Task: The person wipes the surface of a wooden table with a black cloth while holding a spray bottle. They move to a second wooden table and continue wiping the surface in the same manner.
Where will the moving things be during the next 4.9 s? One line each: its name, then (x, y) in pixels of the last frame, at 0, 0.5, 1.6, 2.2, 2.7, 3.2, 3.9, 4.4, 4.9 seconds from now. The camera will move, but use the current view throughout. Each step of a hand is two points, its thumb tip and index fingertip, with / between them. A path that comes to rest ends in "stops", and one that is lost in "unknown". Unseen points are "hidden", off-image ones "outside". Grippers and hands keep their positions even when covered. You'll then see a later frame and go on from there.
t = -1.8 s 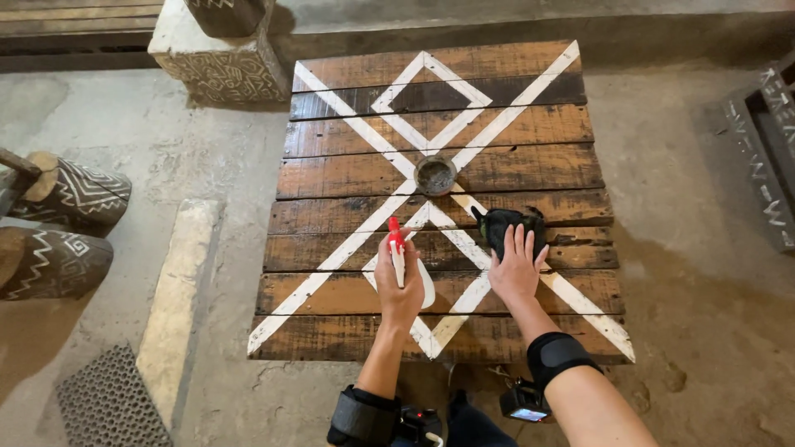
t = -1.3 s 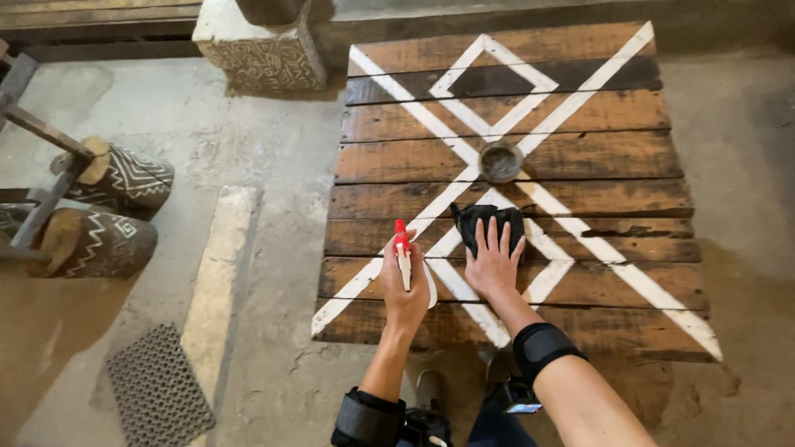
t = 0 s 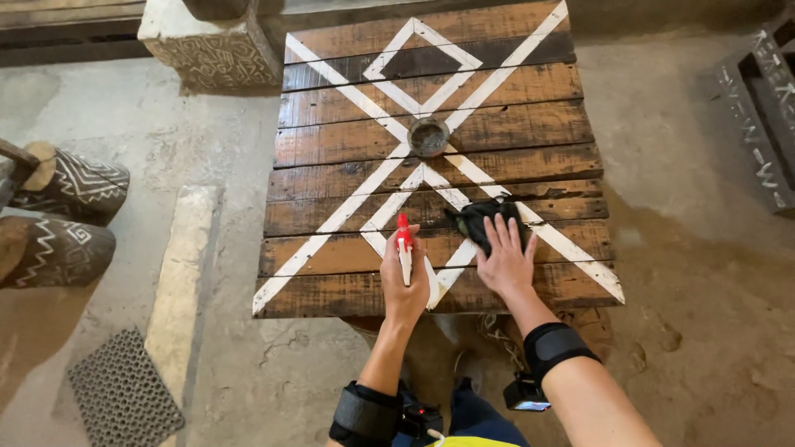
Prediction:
white spray bottle with red nozzle: (406, 255) (374, 267) (374, 303) (456, 303) (453, 299) (437, 288) (445, 269) (496, 276) (511, 262)
black cloth: (488, 222) (483, 232) (430, 267) (514, 259) (520, 257) (498, 263) (496, 250) (495, 239) (504, 235)
left hand: (417, 243)/(416, 227) (383, 255)/(382, 241) (383, 290)/(381, 274) (466, 288)/(464, 271) (465, 285)/(460, 268) (451, 274)/(448, 259) (458, 255)/(453, 239) (504, 257)/(497, 246) (519, 242)/(507, 232)
right hand: (477, 246)/(488, 216) (469, 252)/(479, 225) (424, 297)/(426, 262) (504, 286)/(509, 251) (529, 278)/(520, 254) (499, 259)/(506, 242) (509, 254)/(537, 217) (499, 276)/(491, 240) (511, 231)/(511, 220)

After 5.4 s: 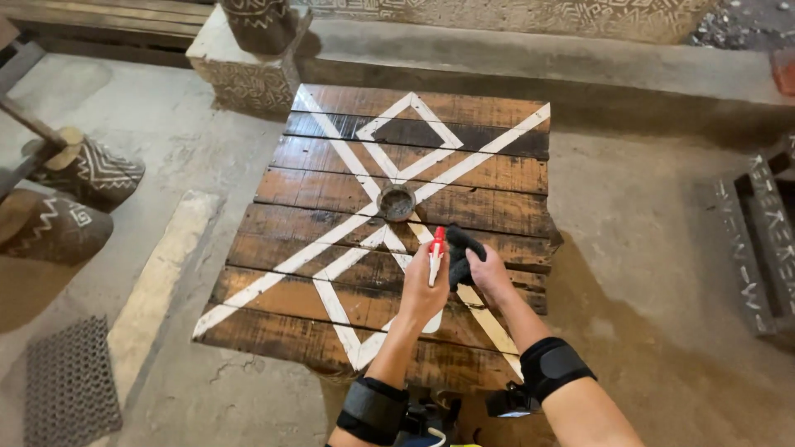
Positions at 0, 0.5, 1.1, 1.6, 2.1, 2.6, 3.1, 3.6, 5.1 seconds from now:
white spray bottle with red nozzle: (435, 264) (441, 241) (424, 224) (398, 230) (398, 228) (410, 217) (448, 217) (458, 215) (368, 224)
black cloth: (462, 253) (482, 223) (474, 212) (451, 199) (445, 202) (441, 193) (472, 196) (509, 200) (429, 198)
left hand: (447, 254)/(444, 245) (455, 231)/(452, 226) (434, 214)/(433, 206) (409, 218)/(409, 210) (408, 216)/(407, 210) (419, 205)/(418, 197) (459, 205)/(455, 195) (470, 203)/(468, 195) (378, 211)/(377, 201)
right hand: (466, 249)/(463, 249) (489, 223)/(497, 210) (447, 232)/(455, 207) (426, 219)/(431, 193) (424, 229)/(421, 204) (421, 216)/(422, 193) (459, 217)/(464, 195) (486, 218)/(505, 200) (399, 216)/(405, 189)

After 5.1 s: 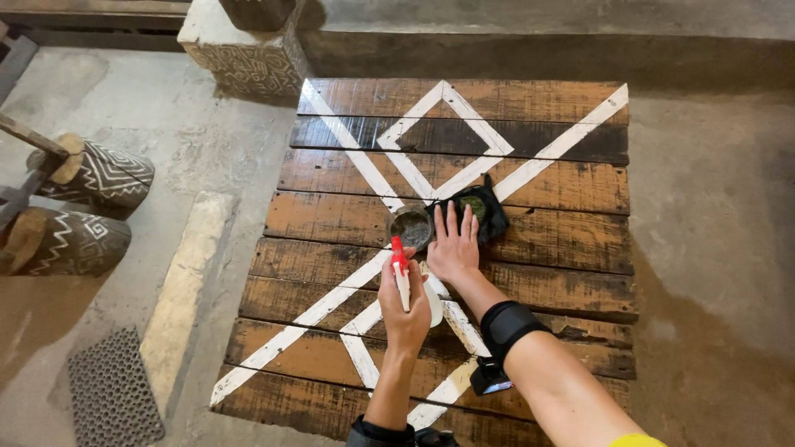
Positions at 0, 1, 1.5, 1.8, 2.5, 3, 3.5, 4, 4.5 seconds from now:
white spray bottle with red nozzle: (404, 282) (471, 290) (453, 293) (422, 300) (437, 334) (510, 362) (521, 366) (418, 368) (422, 389)
black cloth: (472, 216) (534, 226) (580, 244) (517, 237) (486, 253) (583, 269) (593, 279) (457, 281) (469, 299)
left hand: (416, 264)/(414, 249) (486, 275)/(485, 260) (469, 276)/(468, 263) (434, 284)/(430, 268) (450, 316)/(443, 301) (525, 343)/(521, 329) (538, 350)/(535, 334) (431, 352)/(425, 335) (435, 373)/(428, 354)
right hand: (436, 240)/(442, 205) (512, 249)/(521, 217) (533, 263)/(567, 237) (486, 269)/(500, 234) (469, 285)/(475, 248) (555, 296)/(568, 261) (559, 303)/(574, 269) (437, 315)/(440, 279) (453, 336)/(457, 296)

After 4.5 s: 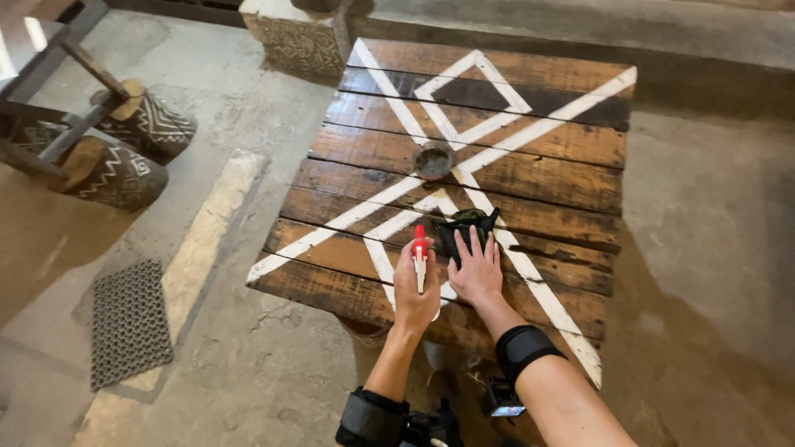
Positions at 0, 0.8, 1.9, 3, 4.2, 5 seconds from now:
white spray bottle with red nozzle: (420, 266) (527, 297) (388, 295) (521, 369) (368, 358) (531, 372)
black cloth: (468, 232) (579, 252) (451, 246) (588, 300) (417, 298) (551, 312)
left hand: (432, 253)/(429, 239) (542, 285)/(539, 271) (398, 283)/(394, 271) (536, 355)/(534, 339) (376, 342)/(372, 328) (539, 351)/(536, 338)
right hand: (451, 263)/(458, 230) (556, 274)/(575, 245) (424, 271)/(428, 239) (562, 327)/(580, 295) (440, 298)/(432, 289) (556, 311)/(542, 303)

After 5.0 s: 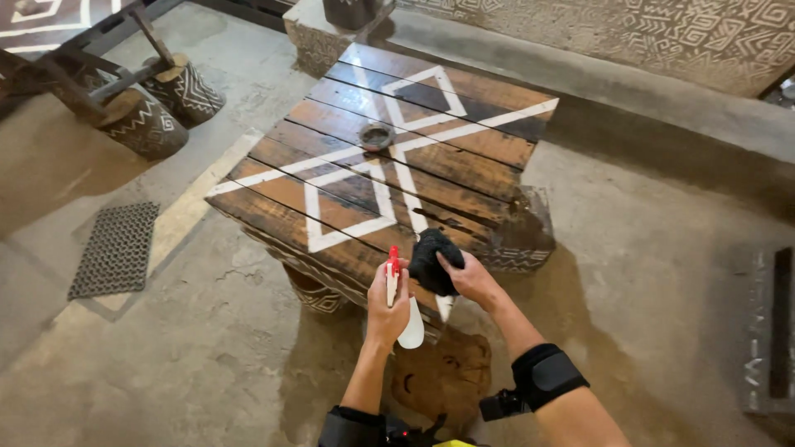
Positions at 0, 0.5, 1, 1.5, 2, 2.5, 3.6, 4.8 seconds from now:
white spray bottle with red nozzle: (396, 288) (441, 294) (446, 283) (518, 253) (540, 239) (498, 209) (448, 152) (447, 144)
black cloth: (436, 261) (467, 249) (480, 232) (538, 230) (536, 214) (492, 192) (463, 134) (464, 128)
left hand: (406, 272)/(407, 263) (454, 280)/(455, 271) (459, 269)/(456, 252) (528, 238)/(524, 229) (548, 221)/(541, 214) (505, 189)/(500, 183) (451, 133)/(446, 138) (444, 121)/(438, 130)
right hand: (436, 256)/(434, 256) (482, 237)/(473, 235) (491, 226)/(481, 217) (547, 231)/(522, 219) (538, 214)/(525, 216) (495, 195)/(492, 181) (469, 136)/(465, 125) (464, 127)/(464, 116)

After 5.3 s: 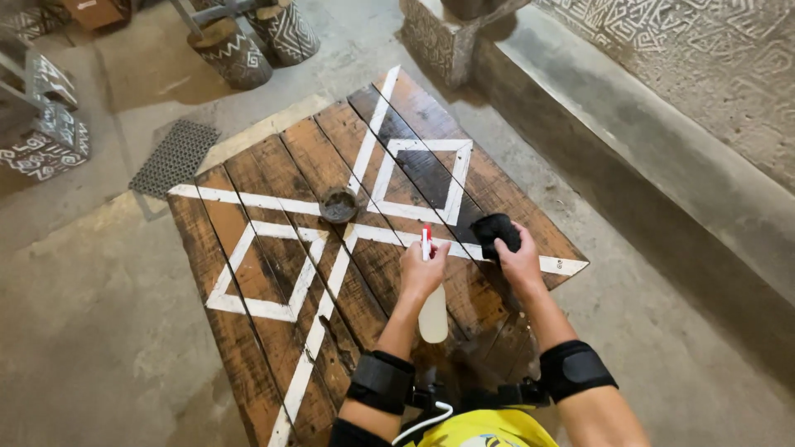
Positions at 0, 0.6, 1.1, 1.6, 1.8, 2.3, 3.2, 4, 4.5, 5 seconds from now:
white spray bottle with red nozzle: (430, 271) (474, 328) (480, 313) (406, 247) (387, 227) (367, 208) (375, 205) (390, 184) (393, 166) (396, 166)
black cloth: (496, 235) (556, 257) (530, 254) (465, 213) (448, 198) (419, 175) (374, 183) (404, 156) (408, 138) (441, 140)
left hand: (448, 242)/(436, 254) (496, 305)/(482, 306) (498, 291)/(484, 287) (415, 227)/(412, 225) (392, 207)/(387, 203) (371, 187)/(368, 183) (380, 188)/(370, 183) (396, 168)/(393, 167) (400, 150)/(398, 153) (403, 148)/(400, 151)
right hand: (496, 243)/(509, 227) (557, 264)/(570, 247) (530, 261)/(547, 239) (470, 213)/(466, 199) (453, 197)/(451, 183) (419, 186)/(422, 164) (386, 209)/(370, 188) (422, 178)/(407, 157) (423, 157)/(410, 133) (439, 163)/(445, 138)

